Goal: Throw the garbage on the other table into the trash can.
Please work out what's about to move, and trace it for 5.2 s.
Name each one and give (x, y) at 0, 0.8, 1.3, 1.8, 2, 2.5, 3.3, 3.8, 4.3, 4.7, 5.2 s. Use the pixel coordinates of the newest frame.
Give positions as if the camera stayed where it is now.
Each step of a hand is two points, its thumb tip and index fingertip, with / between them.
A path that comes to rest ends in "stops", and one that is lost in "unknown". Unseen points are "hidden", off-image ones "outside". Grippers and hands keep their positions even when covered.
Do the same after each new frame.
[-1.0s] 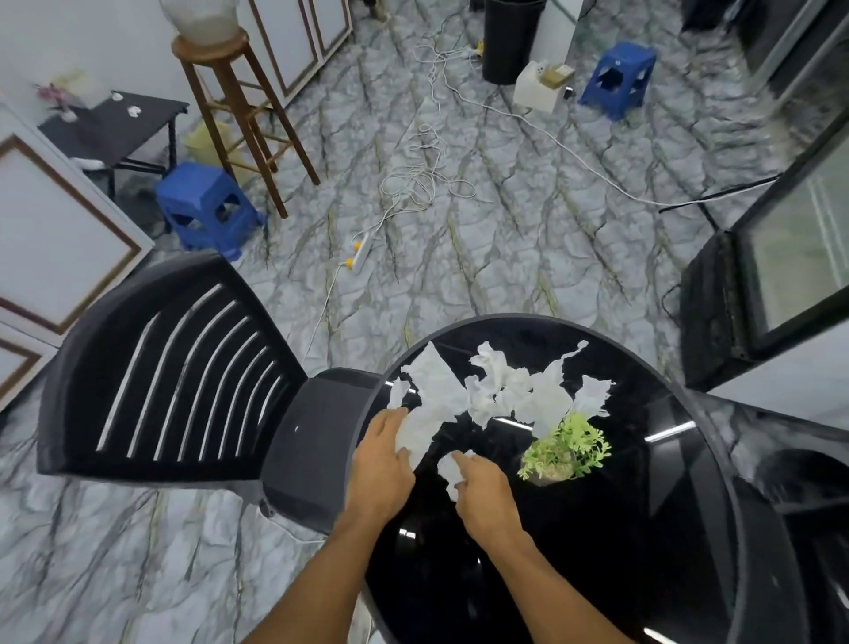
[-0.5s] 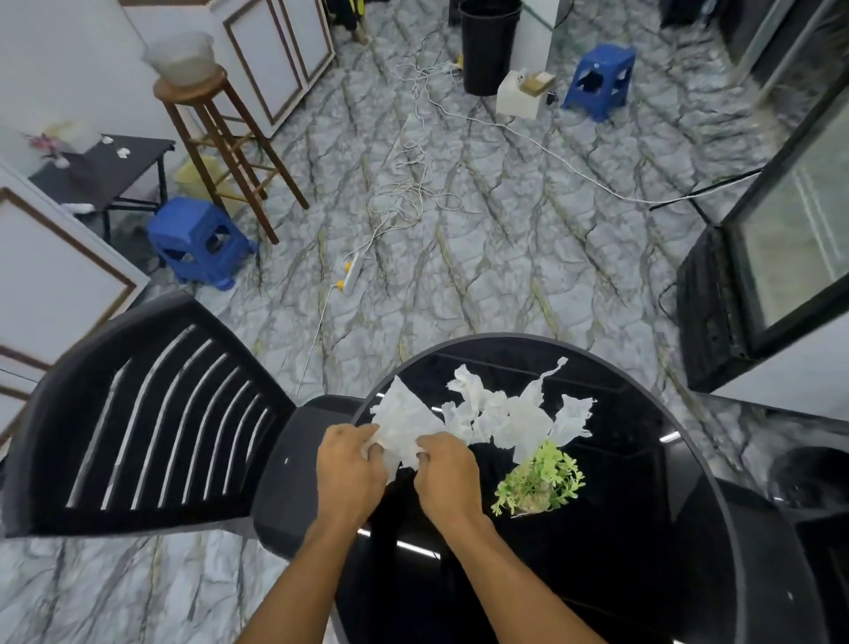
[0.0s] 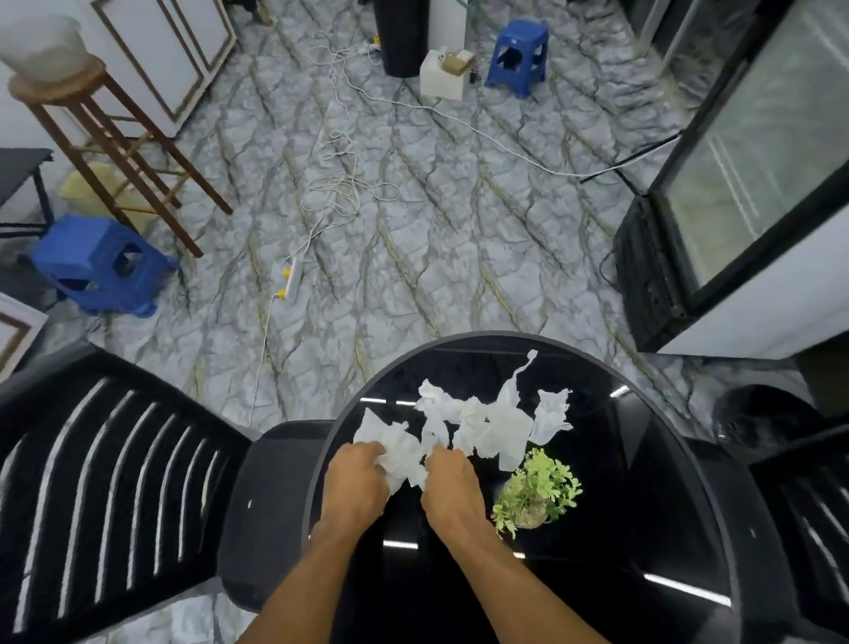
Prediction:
crumpled white tissues: (451, 432) (494, 409) (501, 417) (514, 419) (523, 410) (569, 427) outside outside hidden outside outside
left hand: (368, 471)/(387, 469) (453, 423)/(460, 410) (445, 401)/(456, 388) (478, 428)/(490, 416) (468, 406)/(471, 389) (523, 409)/(529, 413) outside outside outside outside outside
right hand: (444, 478)/(431, 475) (558, 380)/(543, 364) (538, 437)/(549, 432) (522, 445)/(533, 424) (558, 432)/(551, 423) (596, 449)/(588, 438) outside outside unknown

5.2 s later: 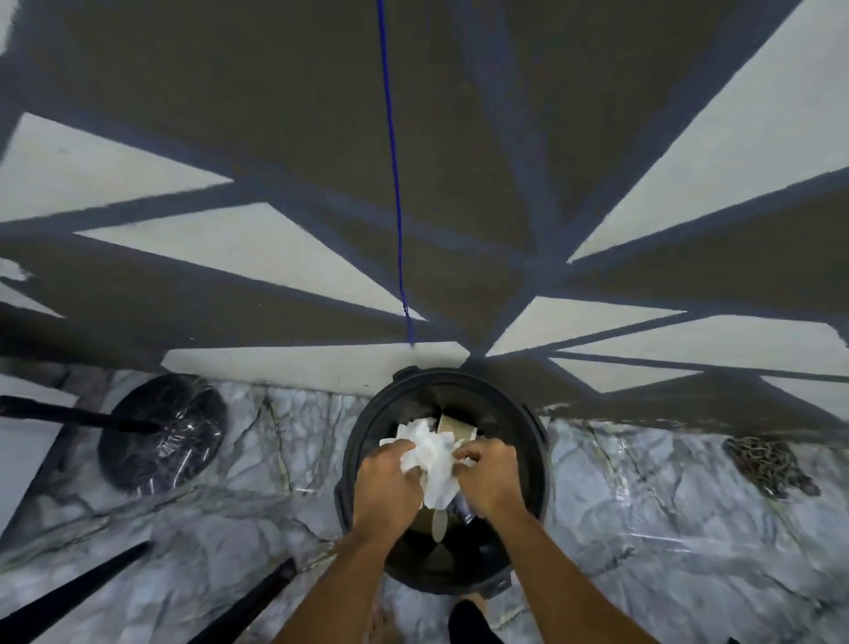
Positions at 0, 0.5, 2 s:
crumpled white tissues: (432, 458) (415, 434) (430, 475)
left hand: (413, 468)/(418, 449) (408, 446)/(407, 435) (440, 576)/(432, 523)
right hand: (465, 469)/(452, 463) (435, 433)/(428, 430) (480, 501)/(461, 499)

